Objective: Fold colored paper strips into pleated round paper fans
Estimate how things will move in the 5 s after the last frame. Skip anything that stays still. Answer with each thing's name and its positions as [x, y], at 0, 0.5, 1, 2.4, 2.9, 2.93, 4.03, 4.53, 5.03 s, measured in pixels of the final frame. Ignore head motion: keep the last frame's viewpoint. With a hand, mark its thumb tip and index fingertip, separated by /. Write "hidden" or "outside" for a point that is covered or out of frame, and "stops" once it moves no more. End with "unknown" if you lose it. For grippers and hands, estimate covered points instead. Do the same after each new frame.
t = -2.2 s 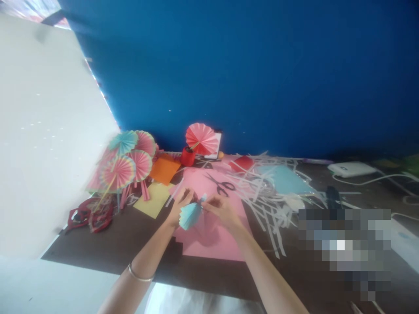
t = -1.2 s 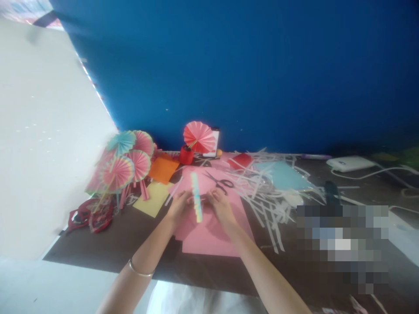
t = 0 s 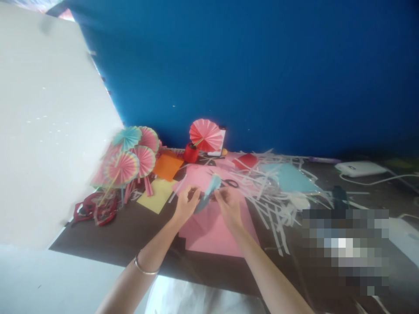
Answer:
blue pleated paper fan with yellow and orange rim: [208, 193] [209, 192] [211, 189] [209, 192] [208, 196] [208, 196] [207, 196] [207, 200] [199, 191]
left hand: [201, 189]/[201, 190] [202, 189]/[199, 187] [208, 199]/[203, 188] [207, 202]/[210, 192] [205, 195]/[208, 194] [205, 195]/[207, 194] [203, 191]/[202, 190] stops
right hand: [215, 189]/[217, 194] [212, 194]/[215, 196] [213, 194]/[213, 194] [214, 195]/[213, 192] [212, 193]/[211, 188] [212, 193]/[211, 187] [214, 190]/[213, 190] stops

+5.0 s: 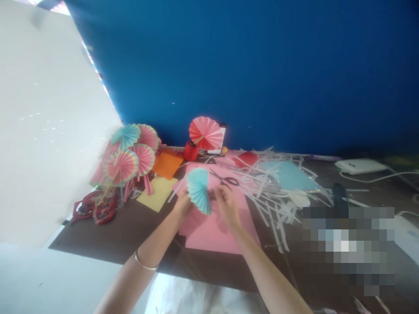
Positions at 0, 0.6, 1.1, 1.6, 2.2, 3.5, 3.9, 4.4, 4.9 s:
blue pleated paper fan with yellow and orange rim: [199, 189] [207, 189] [206, 190] [211, 208] [203, 219] [202, 220] [200, 217] [206, 211] [204, 210]
left hand: [202, 187]/[200, 187] [200, 186]/[198, 185] [198, 185]/[197, 182] [202, 187]/[199, 183] [209, 196]/[197, 192] [211, 201]/[208, 195] [211, 198]/[212, 202] [207, 193]/[207, 195] [205, 191]/[206, 194]
right hand: [215, 188]/[212, 191] [216, 187]/[213, 189] [217, 187]/[214, 189] [215, 188]/[212, 190] [212, 191]/[206, 192] [214, 192]/[209, 193] [215, 192]/[210, 190] [211, 194]/[209, 195] [207, 198]/[207, 199]

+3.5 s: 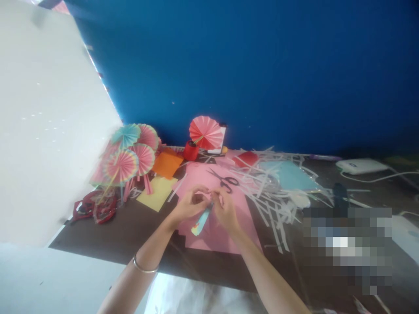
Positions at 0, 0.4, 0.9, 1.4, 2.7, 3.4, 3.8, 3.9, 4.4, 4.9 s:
blue pleated paper fan with yellow and orange rim: [202, 220] [200, 216] [206, 211] [204, 210] [200, 207] stops
left hand: [210, 201]/[208, 194] [211, 198]/[212, 202] [207, 193]/[207, 195] [205, 191]/[205, 194] [202, 193]/[206, 194] [202, 196]/[206, 195] [202, 196]/[206, 196] [203, 196]/[207, 196] [204, 194]/[207, 194] [205, 193]/[206, 193]
right hand: [213, 192]/[209, 193] [215, 191]/[210, 189] [210, 194]/[209, 195] [207, 198]/[206, 199] [209, 193]/[207, 192] [208, 193]/[203, 194] [206, 195]/[204, 196] [206, 195]/[204, 196] [207, 194]/[205, 195] [210, 194]/[207, 195]

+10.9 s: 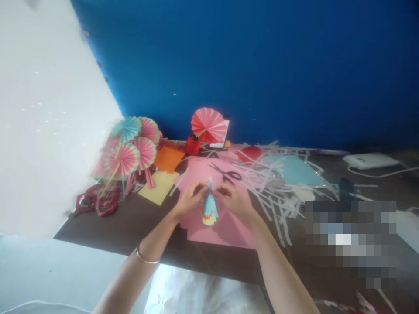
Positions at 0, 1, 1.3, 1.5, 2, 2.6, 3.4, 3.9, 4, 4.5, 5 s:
blue pleated paper fan with yellow and orange rim: [209, 207] [213, 202] [216, 201] [208, 196] [207, 194] [209, 198] [208, 186] [206, 185] [207, 185] [201, 188] [202, 190]
black-handled scissors: [227, 174] [227, 174] [227, 174] [227, 174] [227, 174] [227, 174] [227, 174] [236, 180] [228, 189] [218, 192] [217, 192]
left hand: [209, 187]/[207, 191] [204, 185]/[202, 189] [203, 184]/[200, 187] [204, 182]/[201, 186] [202, 183]/[200, 187] [208, 183]/[206, 186] [203, 173]/[205, 166] [200, 171]/[202, 166] [200, 171]/[201, 167] [203, 172]/[206, 168] [203, 171]/[205, 168]
right hand: [214, 191]/[214, 194] [219, 193]/[220, 196] [218, 190]/[221, 193] [218, 187]/[219, 191] [217, 186]/[219, 192] [215, 179]/[215, 182] [230, 179]/[230, 179] [236, 186]/[244, 192] [233, 194]/[242, 200] [223, 197]/[229, 202] [222, 196]/[226, 199]

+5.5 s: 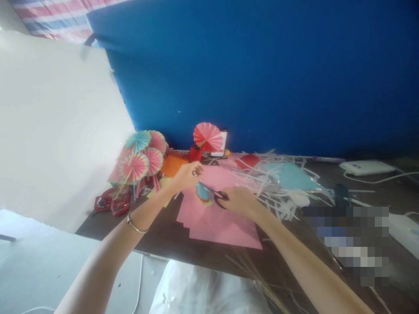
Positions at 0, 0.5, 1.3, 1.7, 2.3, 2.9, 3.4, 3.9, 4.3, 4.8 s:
blue pleated paper fan with yellow and orange rim: [204, 193] [202, 191] [201, 192] [200, 193] [203, 195] [203, 195] [213, 201] [213, 201] [215, 204] [216, 190]
black-handled scissors: [216, 194] [217, 194] [215, 194] [216, 196] [215, 195] [216, 194] [228, 188] [245, 190] [243, 187] [243, 187]
left hand: [202, 176]/[203, 173] [200, 175]/[197, 170] [201, 175]/[196, 171] [201, 176]/[195, 171] [203, 178]/[198, 172] [202, 178]/[196, 172] [188, 168]/[185, 167] [181, 187]/[184, 182] [206, 197]/[206, 196] [205, 190]/[202, 185]
right hand: [219, 196]/[225, 201] [221, 197]/[224, 202] [219, 198]/[224, 203] [221, 199]/[225, 203] [219, 198]/[225, 201] [219, 198]/[224, 202] [229, 192]/[234, 197] [246, 195]/[248, 198] [222, 195]/[223, 195] [218, 189]/[221, 184]

